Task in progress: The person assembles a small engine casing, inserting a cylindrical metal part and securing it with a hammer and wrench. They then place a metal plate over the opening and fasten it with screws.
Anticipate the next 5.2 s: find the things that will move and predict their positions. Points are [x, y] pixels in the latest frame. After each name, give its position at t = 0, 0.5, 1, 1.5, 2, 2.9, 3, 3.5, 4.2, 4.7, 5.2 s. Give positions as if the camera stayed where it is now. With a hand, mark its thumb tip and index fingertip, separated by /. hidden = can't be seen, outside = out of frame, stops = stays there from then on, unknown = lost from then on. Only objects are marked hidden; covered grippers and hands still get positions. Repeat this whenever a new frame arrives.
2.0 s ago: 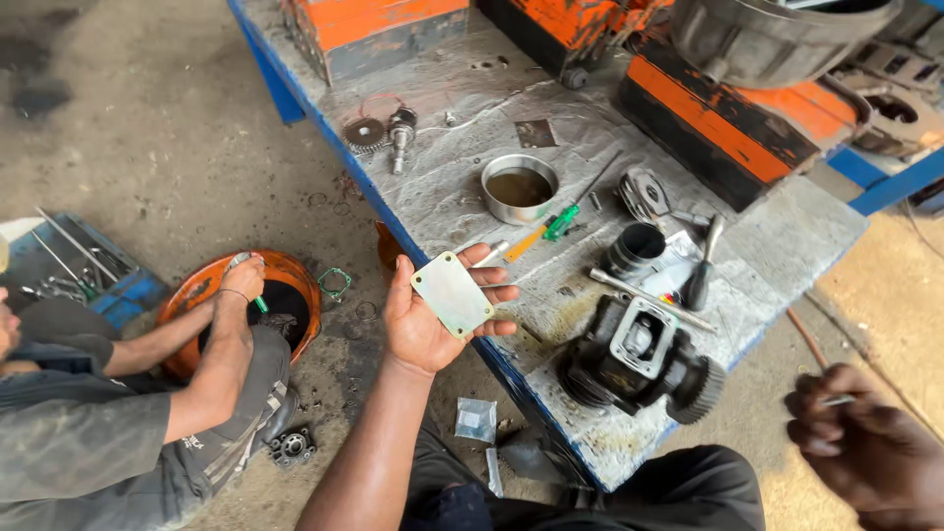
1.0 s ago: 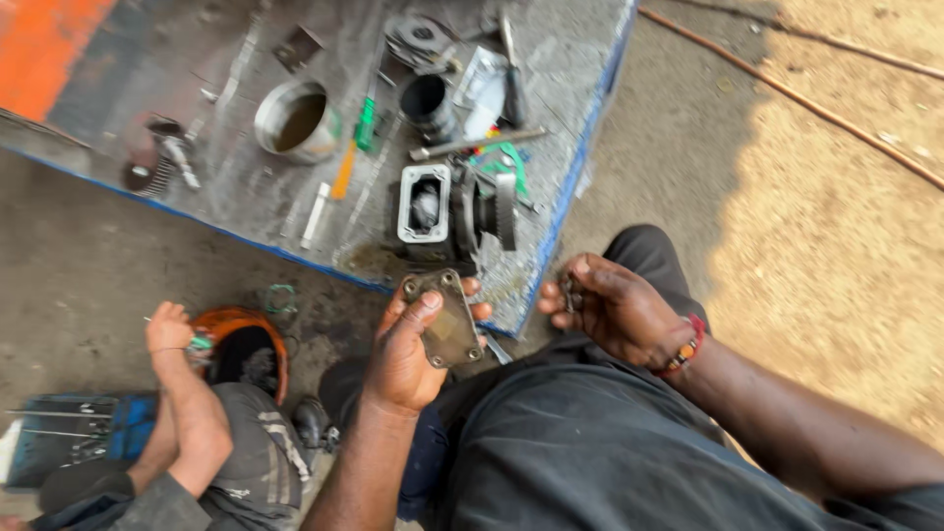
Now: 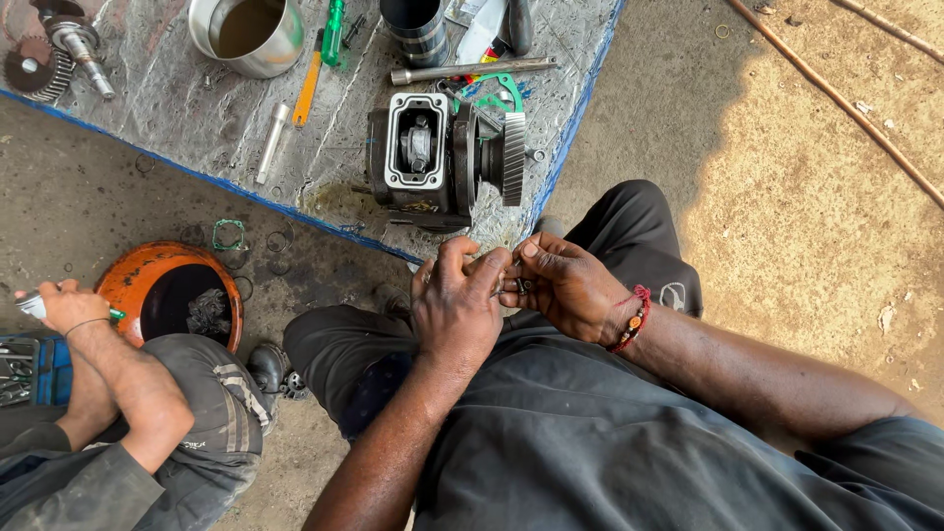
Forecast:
rectangular metal cover plate: [475, 263] [474, 283] [494, 284] [446, 280] [471, 300] [450, 310] [448, 309] [448, 301] [443, 302] [437, 296] [429, 287]
bunch of small metal screws: [521, 285] [518, 281] [509, 279] [499, 276] [485, 276] [516, 274] [510, 275] [464, 312] [446, 305] [429, 330] [430, 339]
left hand: [493, 283]/[503, 253] [499, 274]/[496, 257] [525, 295]/[509, 259] [482, 294]/[459, 245] [477, 310]/[472, 253] [427, 292]/[434, 265] [421, 293]/[432, 264] [387, 288]/[435, 257] [360, 299]/[432, 254] [360, 300]/[428, 248] [365, 294]/[419, 246]
right hand: [528, 242]/[510, 254] [520, 251]/[505, 261] [537, 276]/[528, 277] [524, 274]/[517, 267] [491, 274]/[493, 267] [526, 268]/[510, 267] [520, 268]/[502, 271] [479, 298]/[465, 305] [452, 303]/[442, 299] [446, 331]/[426, 327] [449, 342]/[429, 337]

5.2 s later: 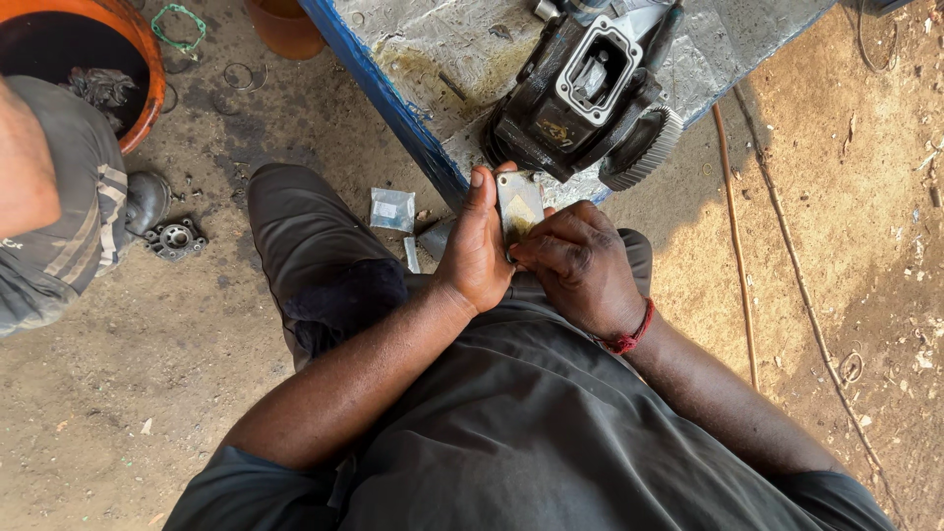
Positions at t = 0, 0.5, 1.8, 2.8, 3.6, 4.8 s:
rectangular metal cover plate: [519, 208] [536, 238] outside [614, 24] [592, 26] [595, 39]
left hand: [468, 177]/[519, 167] [493, 188]/[531, 178] [616, 29]/outside [580, 51]/[601, 26] [584, 55]/[604, 28] [579, 50]/[585, 36]
right hand: [526, 268]/[518, 252] [573, 214]/[571, 196] outside outside/[654, 2] outside [642, 4]/outside

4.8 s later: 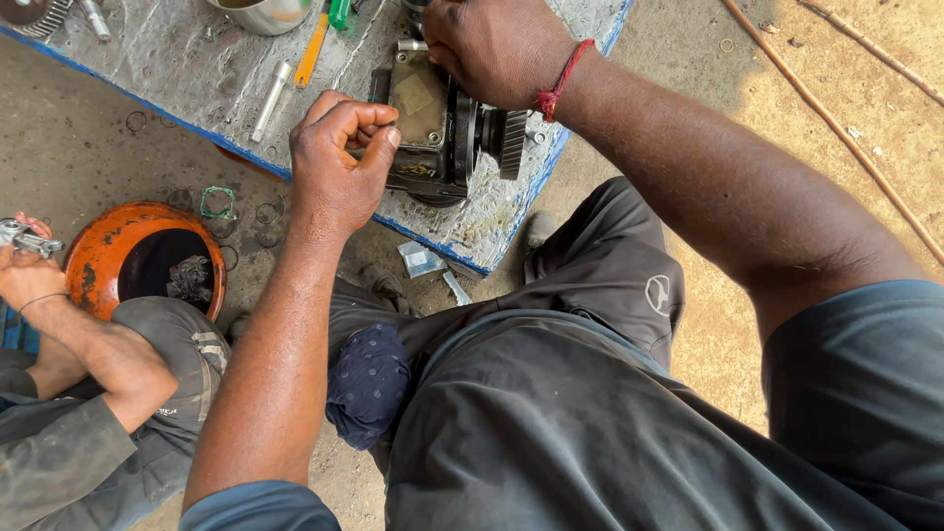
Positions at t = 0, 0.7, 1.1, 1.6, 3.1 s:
right hand: [435, 56]/[446, 43] [442, 61]/[431, 52] [447, 63]/[437, 54] [439, 61]/[455, 44] [424, 68]/[477, 52]

